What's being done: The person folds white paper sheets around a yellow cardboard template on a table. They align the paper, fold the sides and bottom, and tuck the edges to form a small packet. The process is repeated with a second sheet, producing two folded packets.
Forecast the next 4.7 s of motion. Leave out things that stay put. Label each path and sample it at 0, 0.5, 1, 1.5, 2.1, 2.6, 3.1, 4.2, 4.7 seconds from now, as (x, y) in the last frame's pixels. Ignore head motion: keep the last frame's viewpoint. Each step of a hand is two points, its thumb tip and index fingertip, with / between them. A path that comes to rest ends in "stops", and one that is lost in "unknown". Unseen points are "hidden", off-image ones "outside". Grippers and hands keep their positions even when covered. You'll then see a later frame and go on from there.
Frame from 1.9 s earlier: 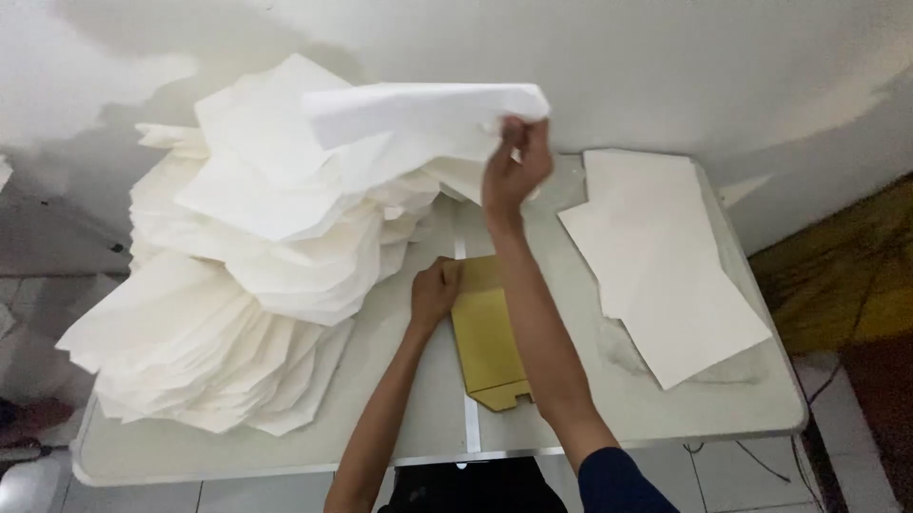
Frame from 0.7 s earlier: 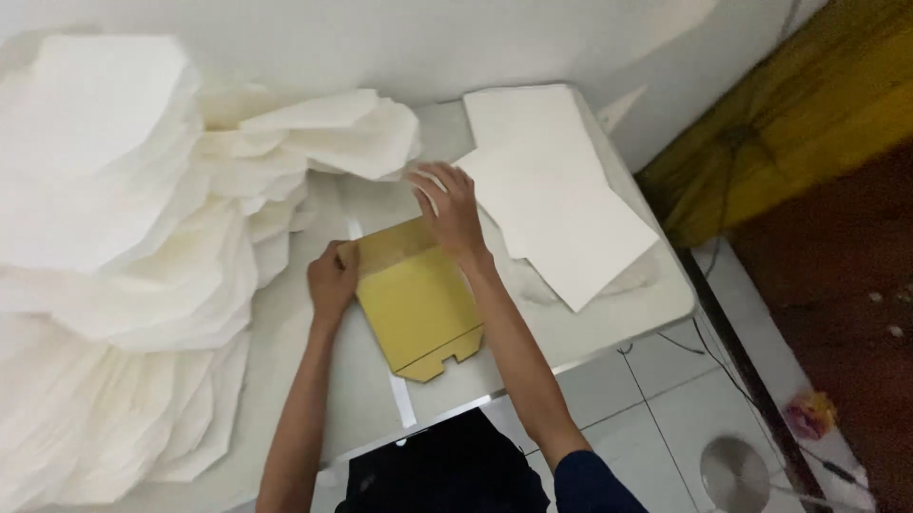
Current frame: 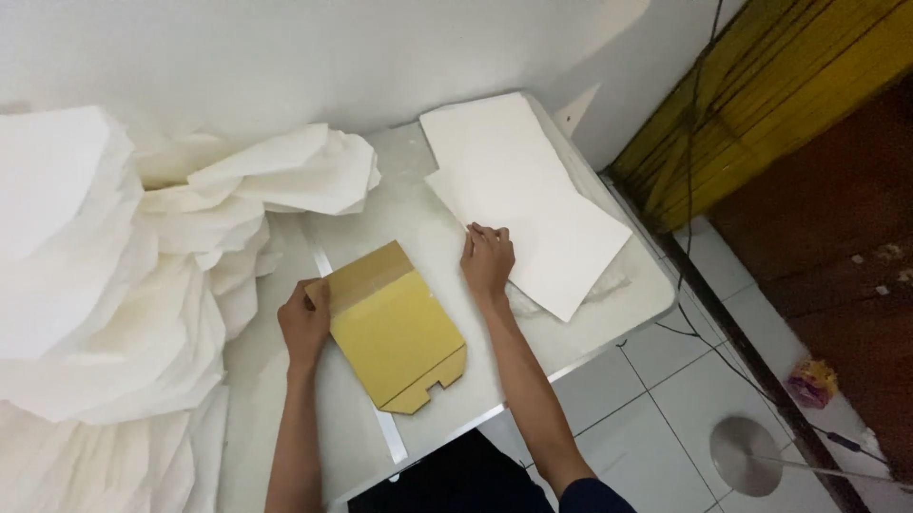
yellow cardboard template: (388, 326) (382, 322) (344, 345) (357, 344) (386, 301) (371, 303) stops
white paper sheet: (531, 231) (524, 232) (472, 266) (448, 315) (385, 334) (378, 332) stops
left hand: (320, 281)/(326, 286) (302, 283)/(316, 284) (248, 284)/(259, 313) (270, 263)/(285, 285) (295, 295)/(295, 295) (321, 298)/(311, 287) (338, 303)/(311, 288) stops
right hand: (469, 233)/(468, 230) (466, 234)/(471, 241) (415, 304)/(419, 309) (406, 333)/(406, 329) (419, 260)/(423, 245) (406, 260)/(412, 238) (405, 280)/(417, 243) stops

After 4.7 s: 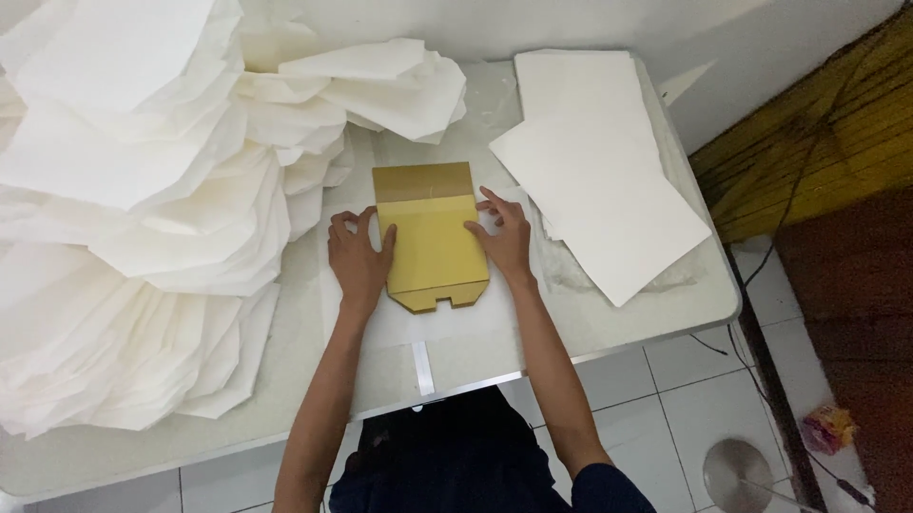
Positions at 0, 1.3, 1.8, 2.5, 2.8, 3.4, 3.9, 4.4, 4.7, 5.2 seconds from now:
left hand: (393, 225)/(372, 209) (440, 265)/(437, 230) (438, 257)/(433, 222) (426, 249)/(430, 222) (427, 251)/(426, 221) stops
right hand: (466, 226)/(482, 188) (481, 221)/(491, 196) (515, 240)/(532, 231) (489, 238)/(510, 197) (451, 245)/(445, 231) (444, 249)/(433, 218) stops

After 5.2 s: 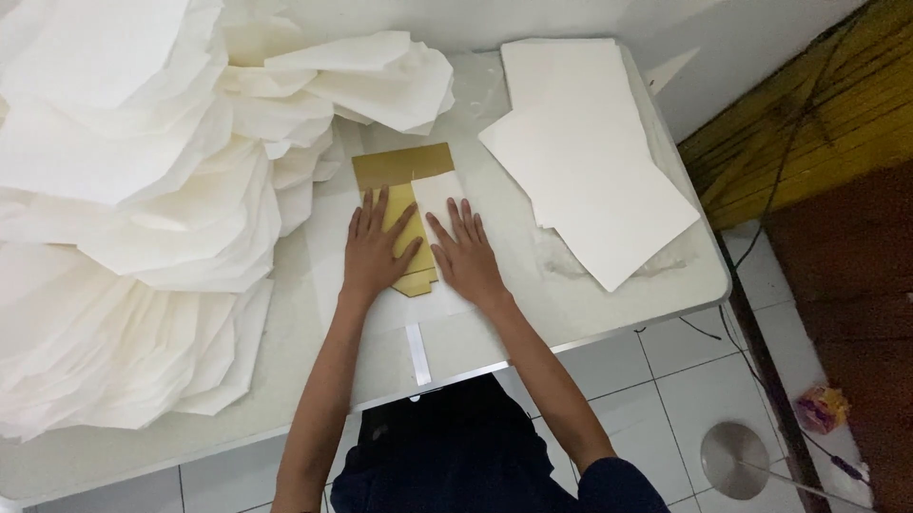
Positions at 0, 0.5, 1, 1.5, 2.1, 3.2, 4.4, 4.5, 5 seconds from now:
left hand: (421, 240)/(416, 206) (459, 208)/(463, 186) (451, 208)/(462, 179) (412, 190)/(415, 167) (358, 222)/(348, 193) (364, 220)/(362, 192) (363, 219)/(358, 196) (366, 220)/(361, 197) (385, 229)/(362, 201)
right hand: (433, 245)/(425, 214) (434, 244)/(434, 218) (442, 260)/(445, 231) (446, 279)/(449, 243) (431, 222)/(425, 196) (422, 236)/(423, 204) (426, 238)/(418, 207) (427, 237)/(415, 207) (428, 238)/(429, 206)

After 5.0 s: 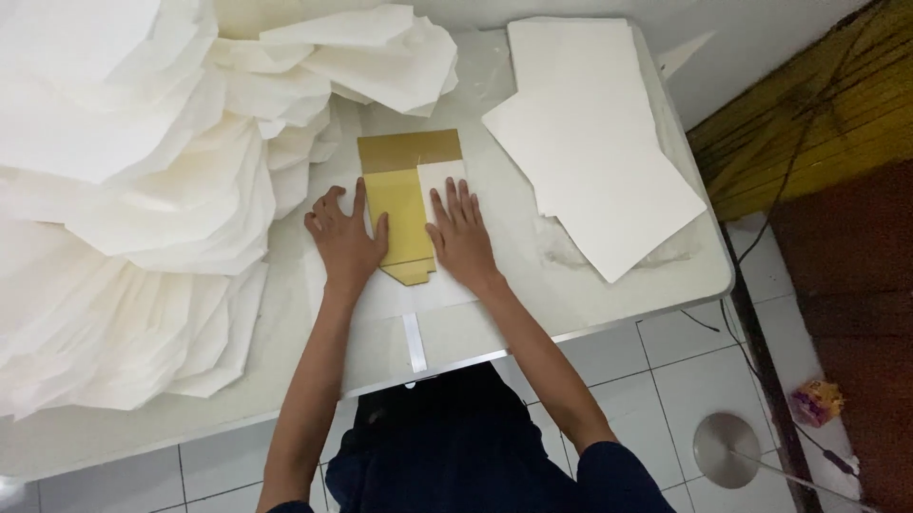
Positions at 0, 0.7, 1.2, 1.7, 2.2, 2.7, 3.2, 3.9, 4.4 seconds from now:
left hand: (384, 213)/(361, 183) (430, 197)/(457, 159) (467, 193)/(459, 168) (470, 193)/(461, 169) (460, 192)/(458, 168) (467, 195)/(458, 171) (467, 220)/(456, 191) (433, 216)/(406, 182) (356, 259)/(343, 244)
right hand: (428, 224)/(430, 191) (440, 217)/(432, 192) (461, 217)/(464, 201) (489, 295)/(481, 288) (461, 222)/(479, 191) (482, 282)/(481, 226) (484, 294)/(478, 241) (456, 199)/(447, 177) (442, 213)/(434, 192)

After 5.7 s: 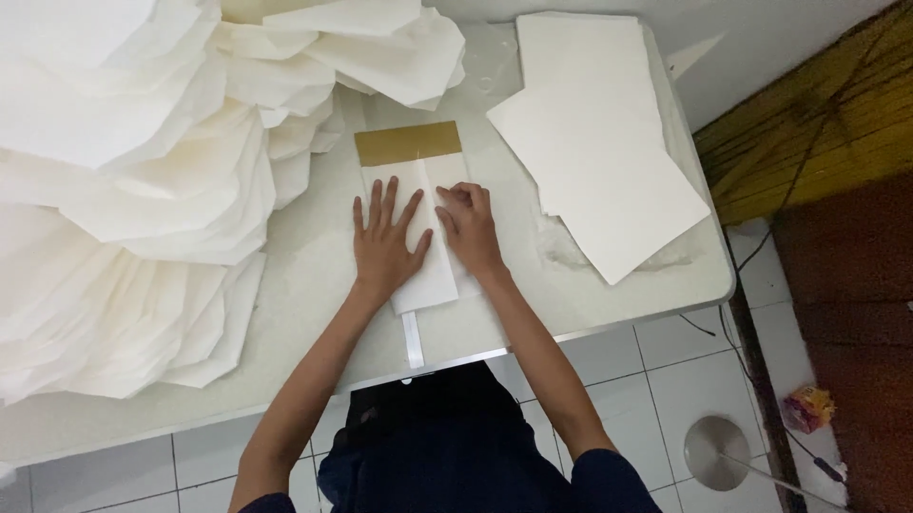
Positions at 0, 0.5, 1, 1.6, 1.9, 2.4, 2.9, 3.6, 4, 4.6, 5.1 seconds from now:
left hand: (431, 229)/(420, 191) (430, 231)/(419, 192) (440, 250)/(426, 204) (419, 239)/(419, 199) (407, 185)/(399, 154) (413, 185)/(397, 152) (412, 186)/(409, 145) (424, 201)/(414, 166) (413, 189)/(405, 160) (415, 193)/(400, 160) (415, 230)/(413, 224)
right hand: (438, 209)/(438, 191) (427, 215)/(439, 192) (427, 208)/(438, 185) (425, 230)/(420, 197) (427, 231)/(421, 197) (389, 284)/(387, 245) (405, 298)/(407, 293) (437, 196)/(430, 172) (423, 202)/(423, 171) stops

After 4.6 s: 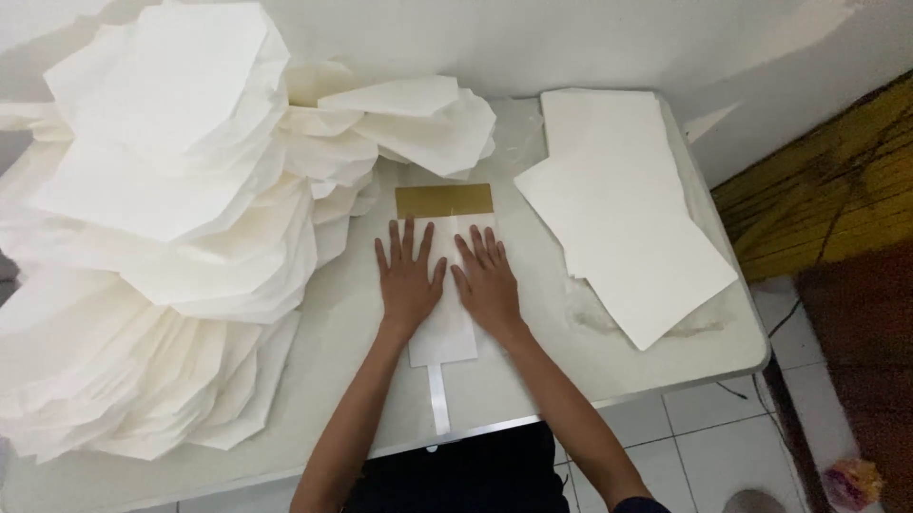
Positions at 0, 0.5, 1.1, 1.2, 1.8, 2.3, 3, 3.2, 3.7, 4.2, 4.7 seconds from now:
left hand: (445, 257)/(431, 225) (443, 292)/(442, 286) (459, 371)/(439, 314) (455, 365)/(437, 312) (461, 358)/(440, 311) (470, 361)/(443, 312) (452, 346)/(441, 312) (456, 324)/(442, 305) (438, 308)/(443, 297) (446, 310)/(439, 301) (444, 299)/(445, 269)
right hand: (453, 265)/(454, 237) (454, 266)/(457, 236) (469, 321)/(469, 278) (487, 366)/(477, 306) (503, 353)/(480, 308) (505, 345)/(476, 306) (484, 322)/(479, 308) (479, 309)/(481, 299) (476, 301)/(483, 292) (476, 298)/(482, 292) (495, 314)/(489, 286)

